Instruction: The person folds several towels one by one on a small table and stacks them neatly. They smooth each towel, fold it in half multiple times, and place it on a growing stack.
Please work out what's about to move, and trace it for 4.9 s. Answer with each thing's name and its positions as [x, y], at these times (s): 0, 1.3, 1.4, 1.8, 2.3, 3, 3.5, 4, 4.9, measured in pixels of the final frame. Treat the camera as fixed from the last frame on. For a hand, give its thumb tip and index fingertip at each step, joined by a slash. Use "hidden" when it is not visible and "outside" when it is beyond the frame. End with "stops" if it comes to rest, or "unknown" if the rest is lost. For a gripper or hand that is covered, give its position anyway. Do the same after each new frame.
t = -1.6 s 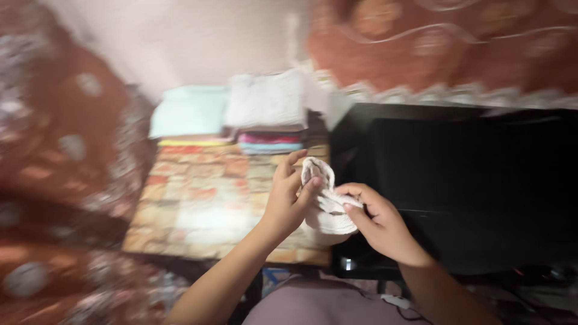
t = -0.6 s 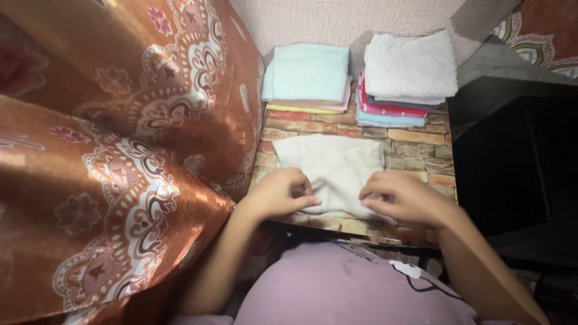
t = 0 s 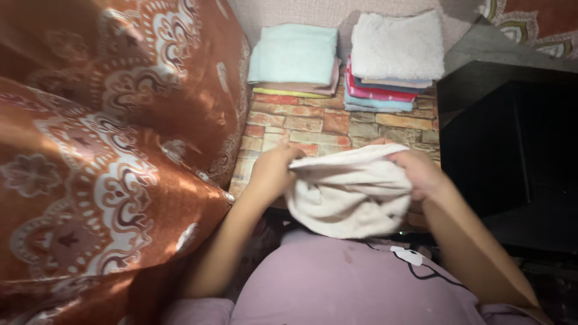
cream towel: [350, 191] [356, 169] [360, 178] [369, 174] [369, 176] [361, 113] [331, 143] [335, 145] [350, 168]
left hand: [296, 167]/[302, 151] [348, 154]/[350, 149] [360, 161]/[352, 145] [370, 165]/[361, 147] [361, 154]/[361, 147] [308, 115]/[316, 107] [328, 183]/[323, 175] [325, 175]/[320, 169] [287, 172]/[269, 148]
right hand: [381, 156]/[369, 150] [354, 162]/[361, 120] [354, 159]/[352, 122] [368, 141]/[371, 127] [375, 160]/[370, 137] [418, 115]/[411, 95] [388, 184]/[381, 168] [397, 176]/[391, 166] [327, 148]/[316, 127]

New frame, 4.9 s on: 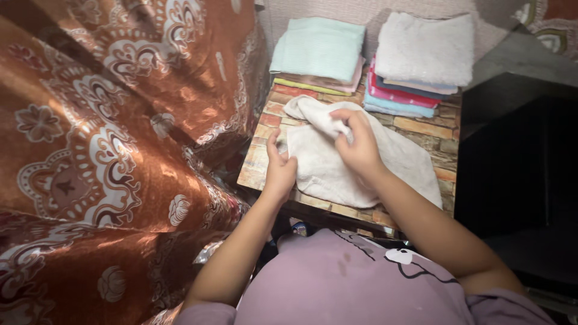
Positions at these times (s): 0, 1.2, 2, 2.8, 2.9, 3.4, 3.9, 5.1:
cream towel: [357, 162] [326, 162] [352, 158] [354, 155] [353, 155] [347, 155] [345, 146] [339, 162]
left hand: [295, 159]/[281, 133] [345, 165]/[339, 134] [365, 164]/[346, 125] [362, 162]/[343, 127] [361, 162]/[341, 127] [349, 157]/[339, 129] [296, 177]/[285, 171] [268, 170]/[270, 162]
right hand: [337, 139]/[329, 116] [371, 164]/[379, 155] [407, 145]/[404, 137] [369, 186]/[375, 145] [368, 187]/[373, 143] [372, 173]/[377, 138] [339, 177]/[340, 162] [299, 195]/[287, 189]

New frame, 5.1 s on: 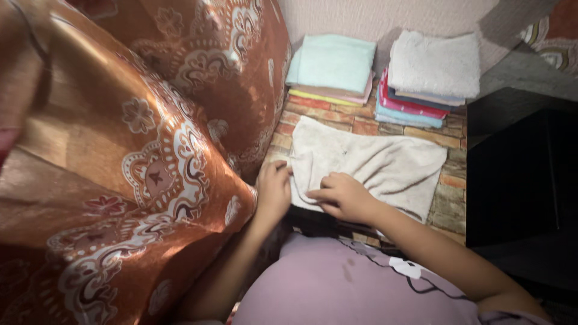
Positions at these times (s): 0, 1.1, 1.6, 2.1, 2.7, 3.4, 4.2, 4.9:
cream towel: [361, 172] [362, 175] [362, 175] [368, 174] [368, 178] [368, 178] [380, 180] [383, 190]
left hand: [290, 177]/[292, 170] [353, 201]/[351, 173] [357, 218]/[354, 177] [380, 212]/[377, 179] [426, 235]/[435, 203] [413, 220]/[414, 199] [317, 206]/[310, 192] [299, 194]/[306, 185]
right hand: [322, 203]/[311, 196] [402, 200]/[398, 193] [444, 203]/[434, 195] [452, 215]/[441, 203] [436, 166]/[437, 152] [406, 177]/[418, 146] [356, 202]/[355, 192] [332, 185]/[327, 169]

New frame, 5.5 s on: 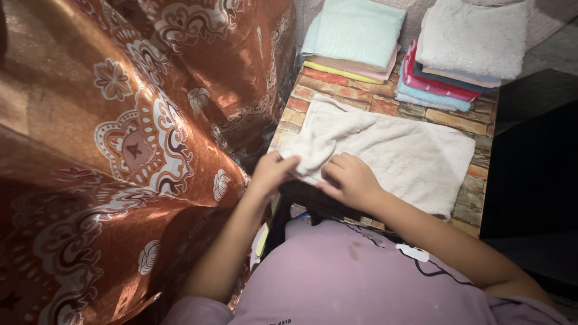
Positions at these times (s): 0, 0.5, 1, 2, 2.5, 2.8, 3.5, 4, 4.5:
cream towel: [379, 156] [375, 155] [370, 147] [361, 154] [367, 154] [367, 150] [363, 147] [365, 133] [352, 143]
left hand: [298, 157]/[300, 157] [295, 157]/[288, 155] [281, 144]/[281, 125] [396, 168]/[408, 156] [348, 111]/[350, 98] [352, 109]/[350, 99] [347, 111]/[348, 90] [337, 93]/[343, 73] [299, 104]/[307, 91]
right hand: [321, 186]/[326, 174] [339, 205]/[337, 183] [395, 197]/[384, 179] [440, 129]/[456, 105] [416, 137]/[420, 123] [413, 130]/[417, 115] [397, 124]/[406, 111] [425, 120]/[427, 101] [409, 168]/[401, 152]

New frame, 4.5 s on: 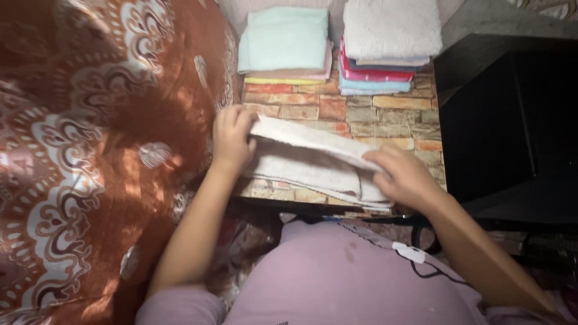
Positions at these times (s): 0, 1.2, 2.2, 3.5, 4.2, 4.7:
cream towel: [316, 162] [318, 160] [311, 164] [288, 158] [286, 137] [290, 115]
left hand: [253, 135]/[256, 122] [316, 171]/[319, 156] [356, 208]/[353, 158] [325, 202]/[327, 173] [282, 146]/[263, 129] [276, 124]/[273, 108]
right hand: [378, 175]/[366, 159] [403, 168]/[397, 161] [381, 176]/[391, 128] [353, 202]/[328, 171] [301, 120]/[300, 92] [311, 93]/[312, 77]

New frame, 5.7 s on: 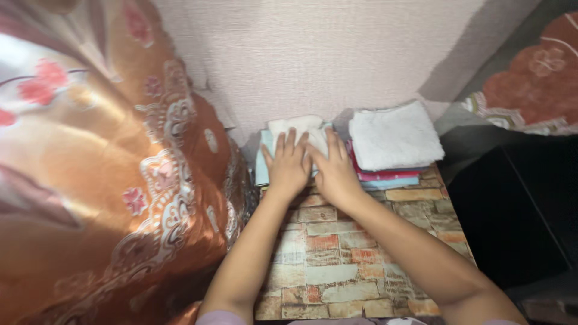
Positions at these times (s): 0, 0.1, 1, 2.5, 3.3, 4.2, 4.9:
cream towel: [298, 138] [296, 141] [305, 158] stops
fluffy white towel: [395, 136] [395, 136] [430, 210] [366, 289] [382, 296] [395, 301] [364, 226]
left hand: [310, 153]/[305, 131] [308, 157]/[305, 135] [426, 184]/[426, 173] [371, 286]/[377, 266] [396, 297]/[386, 271] [393, 300]/[391, 278] [342, 273]/[350, 264]
right hand: [321, 166]/[311, 140] [333, 175]/[318, 153] [459, 250]/[478, 208] [383, 307]/[363, 275] [397, 315]/[387, 252] [417, 312]/[407, 261] [421, 285]/[423, 259]

